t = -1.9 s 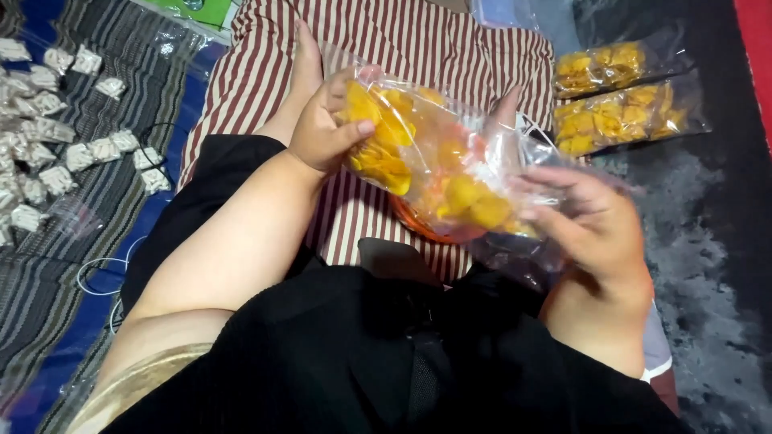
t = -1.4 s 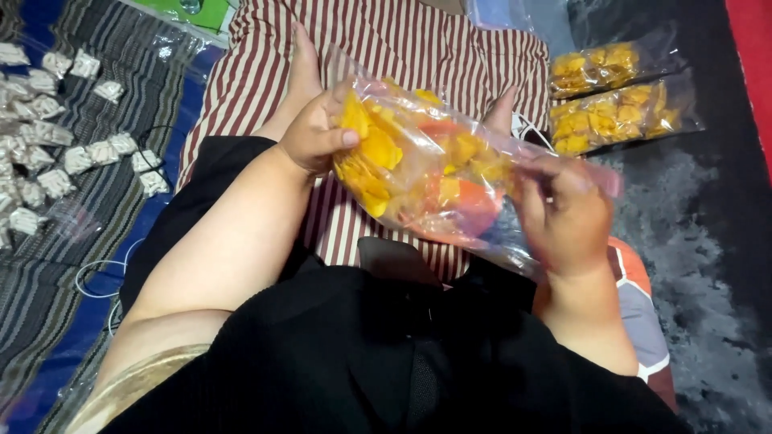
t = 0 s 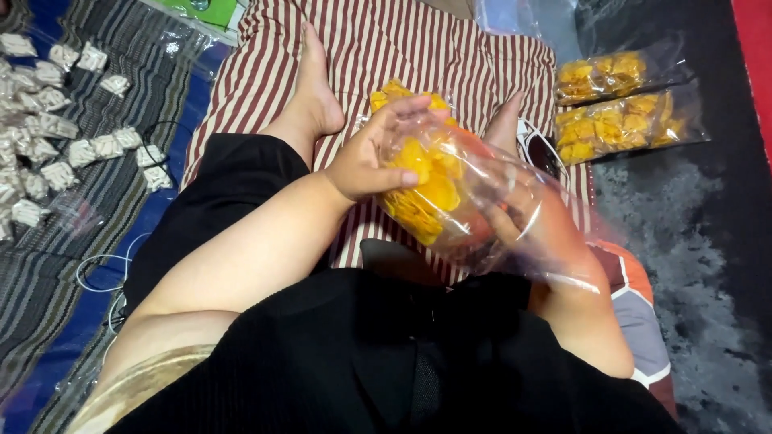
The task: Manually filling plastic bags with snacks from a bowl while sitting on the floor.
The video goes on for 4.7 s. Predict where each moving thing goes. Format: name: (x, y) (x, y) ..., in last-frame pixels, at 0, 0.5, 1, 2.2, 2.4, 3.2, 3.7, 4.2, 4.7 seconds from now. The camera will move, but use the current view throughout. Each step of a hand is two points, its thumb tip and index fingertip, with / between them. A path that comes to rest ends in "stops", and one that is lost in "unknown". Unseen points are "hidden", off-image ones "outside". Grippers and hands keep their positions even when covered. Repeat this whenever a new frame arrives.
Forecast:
large clear plastic bag with yellow snacks: (470, 193) (479, 180) (474, 179) (453, 163) (430, 122) (434, 101) (445, 120) (429, 117) (436, 138)
small packet of yellow chips: (437, 163) (446, 149) (442, 149) (409, 117) (369, 79) hidden hidden hidden hidden
small packet of yellow chips: hidden hidden hidden hidden (439, 196) (438, 197) (442, 185) (659, 148) (527, 158)
left hand: (420, 185)/(427, 101) (434, 178)/(432, 101) (426, 184)/(424, 108) (400, 133)/(399, 109) (364, 97)/(342, 44) (329, 93)/(356, 77) (330, 106)/(353, 94) (339, 107)/(355, 84) (361, 121)/(370, 87)
right hand: (479, 206)/(474, 171) (488, 167)/(505, 135) (479, 178)/(491, 154) (502, 190)/(482, 168) (562, 210)/(544, 173) (444, 140)/(437, 139) (493, 156)/(512, 138) (697, 175)/(701, 139) (570, 169)/(573, 154)

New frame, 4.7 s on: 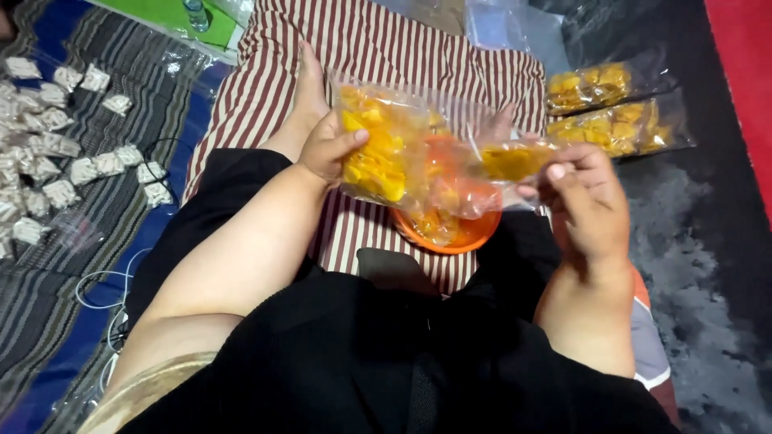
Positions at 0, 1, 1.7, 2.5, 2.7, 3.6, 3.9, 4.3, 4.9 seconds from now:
large clear plastic bag with yellow snacks: (434, 151) (430, 151) (442, 167) (462, 180) (463, 185) (451, 194) (451, 193) (453, 200) (439, 184)
small packet of yellow chips: (519, 163) (583, 232) (600, 197) (488, 178) (452, 182) (424, 167) (421, 168) (418, 172) (395, 142)
left hand: (364, 136)/(371, 106) (362, 135)/(363, 109) (372, 146)/(370, 115) (384, 146)/(378, 120) (395, 160)/(393, 131) (421, 192)/(405, 126) (417, 180)/(407, 125) (429, 202)/(422, 129) (397, 164)/(391, 127)
right hand: (559, 174)/(561, 160) (618, 175)/(581, 177) (632, 146)/(603, 142) (541, 182)/(537, 184) (497, 190)/(477, 165) (457, 171)/(470, 151) (452, 179)/(461, 162) (443, 186)/(450, 168) (479, 203)/(475, 156)

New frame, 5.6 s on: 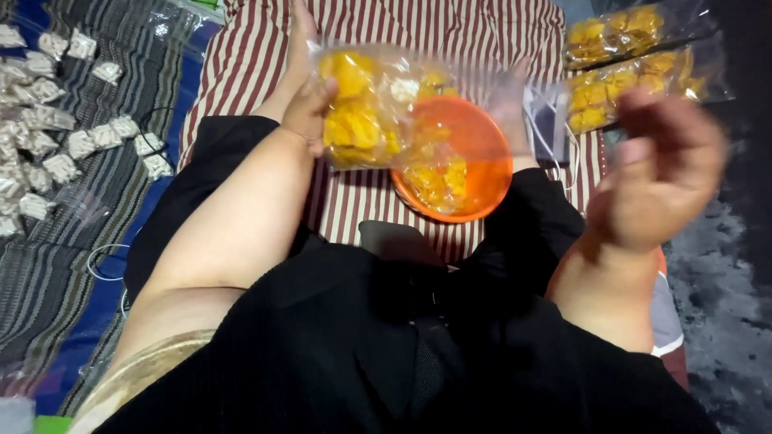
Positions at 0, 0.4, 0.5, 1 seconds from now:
large clear plastic bag with yellow snacks: (428, 111) (444, 94) (457, 95) (455, 106)
small packet of yellow chips: (352, 75) (359, 71) (372, 80) (379, 88)
left hand: (332, 84)/(346, 69) (332, 89)/(369, 65) (350, 100)/(373, 76) (332, 114)/(368, 115)
right hand: (620, 148)/(659, 111) (424, 193)/(454, 123) (404, 192)/(435, 118) (395, 196)/(422, 122)

